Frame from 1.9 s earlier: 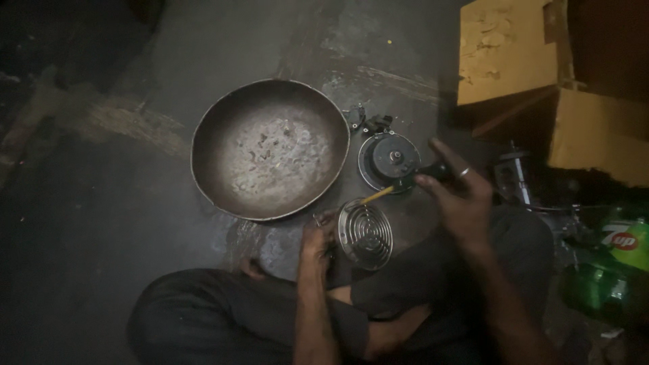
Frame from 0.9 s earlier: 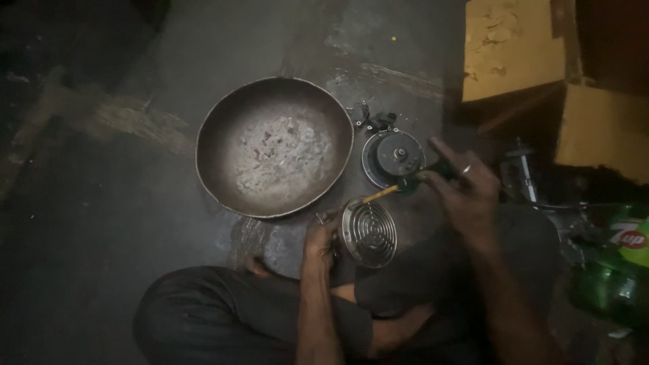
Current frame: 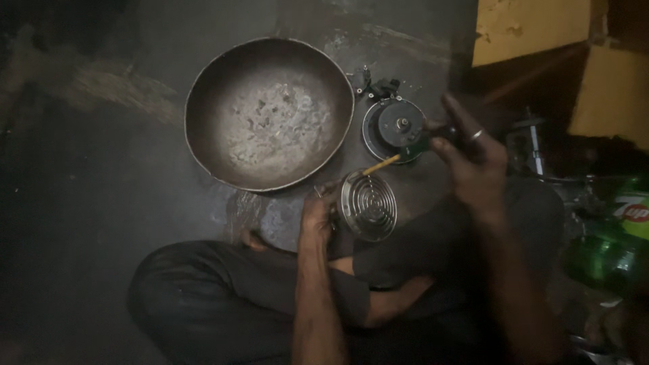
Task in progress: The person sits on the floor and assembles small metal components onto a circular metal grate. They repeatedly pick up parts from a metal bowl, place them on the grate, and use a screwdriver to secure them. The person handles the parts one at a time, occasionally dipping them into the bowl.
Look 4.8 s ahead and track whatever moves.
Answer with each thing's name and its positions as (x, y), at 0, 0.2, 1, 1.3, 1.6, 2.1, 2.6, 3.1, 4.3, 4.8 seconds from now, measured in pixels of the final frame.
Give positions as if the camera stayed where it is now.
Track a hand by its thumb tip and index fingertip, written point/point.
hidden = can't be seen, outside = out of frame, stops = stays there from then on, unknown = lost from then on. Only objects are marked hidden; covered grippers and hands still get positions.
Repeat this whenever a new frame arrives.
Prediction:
screwdriver with green handle and yellow shaft: (409, 153) (411, 155) (403, 177) (405, 185) (415, 180) (417, 184) (438, 133) (453, 124) (425, 121) (425, 121)
left hand: (341, 187)/(341, 182) (341, 188)/(341, 182) (350, 189)/(341, 185) (362, 198)/(340, 192) (360, 195)/(337, 193) (360, 197)/(338, 198) (320, 199)/(304, 198) (325, 194)/(321, 186) (331, 194)/(317, 194) (347, 195)/(333, 186)
right hand: (435, 141)/(451, 99) (438, 141)/(455, 99) (446, 180)/(406, 168) (437, 186)/(427, 169) (422, 179)/(445, 175) (426, 181)/(436, 174) (458, 145)/(452, 136) (466, 133)/(461, 128) (269, 122)/(266, 116) (257, 125)/(258, 123)

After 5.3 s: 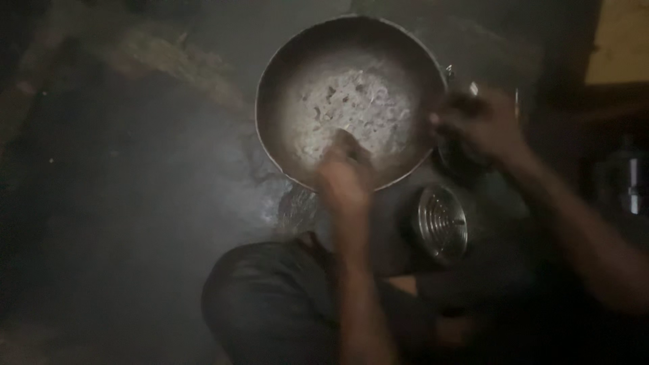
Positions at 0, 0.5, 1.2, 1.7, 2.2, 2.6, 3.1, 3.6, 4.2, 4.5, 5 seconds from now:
left hand: (361, 147)/(350, 137) (345, 93)/(347, 91) (354, 91)/(357, 89) (353, 91)/(354, 89) (355, 87)/(353, 90) (353, 89)/(353, 87) (356, 95)/(356, 88) (353, 96)/(352, 88) (354, 99)/(354, 97) (348, 102)/(345, 92) (346, 103)/(347, 93)
right hand: (433, 122)/(435, 112) (506, 182)/(510, 171) (508, 172)/(512, 162) (504, 173)/(507, 165) (503, 173)/(506, 166) (461, 195)/(459, 187) (461, 196)/(459, 188) (463, 191)/(461, 186) stops

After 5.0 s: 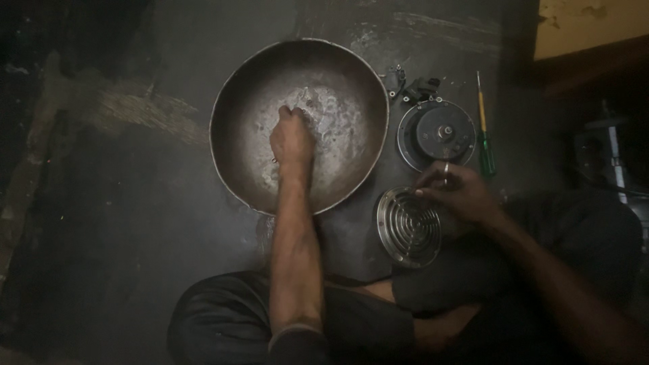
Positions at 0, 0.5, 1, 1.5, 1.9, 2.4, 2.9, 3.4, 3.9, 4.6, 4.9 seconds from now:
left hand: (299, 126)/(299, 116) (301, 122)/(300, 118) (307, 123)/(300, 116) (300, 115)/(298, 110) (305, 116)/(305, 109) (306, 122)/(306, 116) (308, 122)/(310, 116) (311, 120)/(312, 110) (317, 120)/(320, 112) (376, 198)/(361, 184) (370, 195)/(363, 193)
right hand: (420, 194)/(419, 189) (421, 194)/(420, 188) (420, 195)/(419, 188) (420, 195)/(419, 188) (419, 195)/(417, 189) (421, 195)/(419, 190) (420, 196)/(419, 189) (421, 194)/(416, 184) (403, 198)/(398, 190) (386, 188)/(386, 182) (390, 189)/(390, 179)

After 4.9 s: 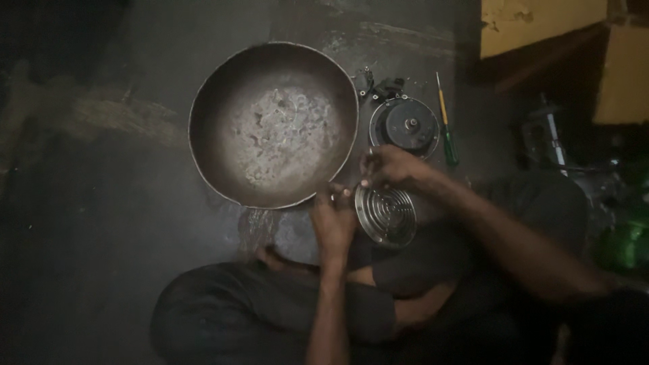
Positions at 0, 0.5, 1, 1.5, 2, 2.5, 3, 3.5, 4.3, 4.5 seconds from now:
screwdriver with green handle and yellow shaft: (444, 120) (444, 120) (444, 120) (444, 120) (444, 120) (444, 120) (444, 120) (440, 115) (427, 182) (427, 179)
left hand: (345, 188)/(338, 187) (346, 191)/(339, 188) (342, 198)/(334, 193) (350, 202)/(349, 195) (352, 205)/(357, 198) (348, 205)/(354, 200) (362, 199)/(356, 194) (359, 194)/(352, 195) (366, 197)/(356, 196) (367, 195)/(357, 196)
right hand: (364, 183)/(364, 174) (363, 195)/(365, 182) (362, 235)/(370, 179) (358, 237)/(369, 181) (364, 235)/(374, 178) (365, 237)/(368, 188) (373, 203)/(364, 187) (445, 141)/(457, 129) (458, 180)/(467, 169) (459, 179)/(466, 166)

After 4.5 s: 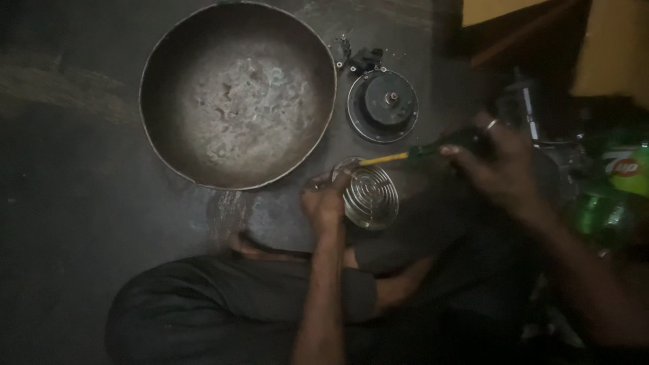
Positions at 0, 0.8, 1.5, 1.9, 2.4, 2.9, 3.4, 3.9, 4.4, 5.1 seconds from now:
screwdriver with green handle and yellow shaft: (416, 152) (416, 150) (417, 152) (419, 149) (419, 148) (418, 146) (420, 142) (420, 142) (419, 142) (397, 118)
right hand: (447, 152)/(454, 138) (450, 145)/(458, 132) (450, 144)/(458, 131) (452, 139)/(461, 132) (454, 136)/(464, 133) (454, 137)/(459, 132) (454, 129)/(461, 128) (453, 127)/(461, 127) (453, 128)/(461, 126) (418, 91)/(424, 52)

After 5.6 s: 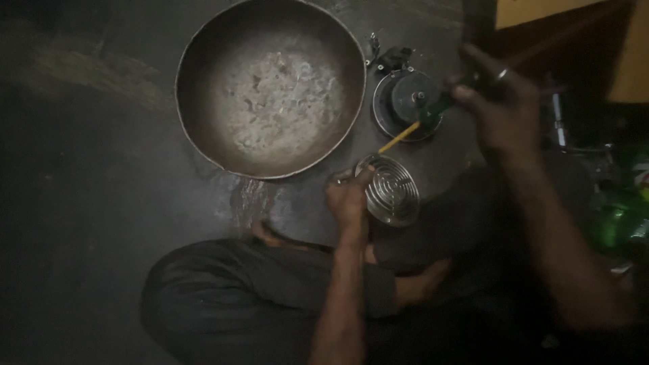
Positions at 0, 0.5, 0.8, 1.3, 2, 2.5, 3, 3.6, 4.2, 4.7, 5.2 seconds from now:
screwdriver with green handle and yellow shaft: (426, 118) (424, 117) (426, 120) (426, 118) (421, 123) (418, 123) (420, 125) (431, 135) (435, 139) (421, 141) (436, 147)
left hand: (370, 170)/(361, 169) (370, 171)/(360, 171) (369, 168)/(360, 169) (369, 170)/(362, 170) (365, 169)/(354, 170) (368, 169)/(352, 172) (369, 168)/(361, 172) (373, 166)/(353, 170) (380, 167)/(353, 172) (382, 164)/(356, 166) (372, 165)/(351, 170)
right hand: (455, 96)/(466, 56) (452, 86)/(460, 50) (455, 84)/(461, 51) (460, 88)/(469, 55) (453, 90)/(462, 56) (445, 104)/(458, 62) (453, 113)/(466, 66) (481, 127)/(445, 110) (506, 123)/(458, 125) (488, 125)/(484, 100) (444, 155)/(474, 150)

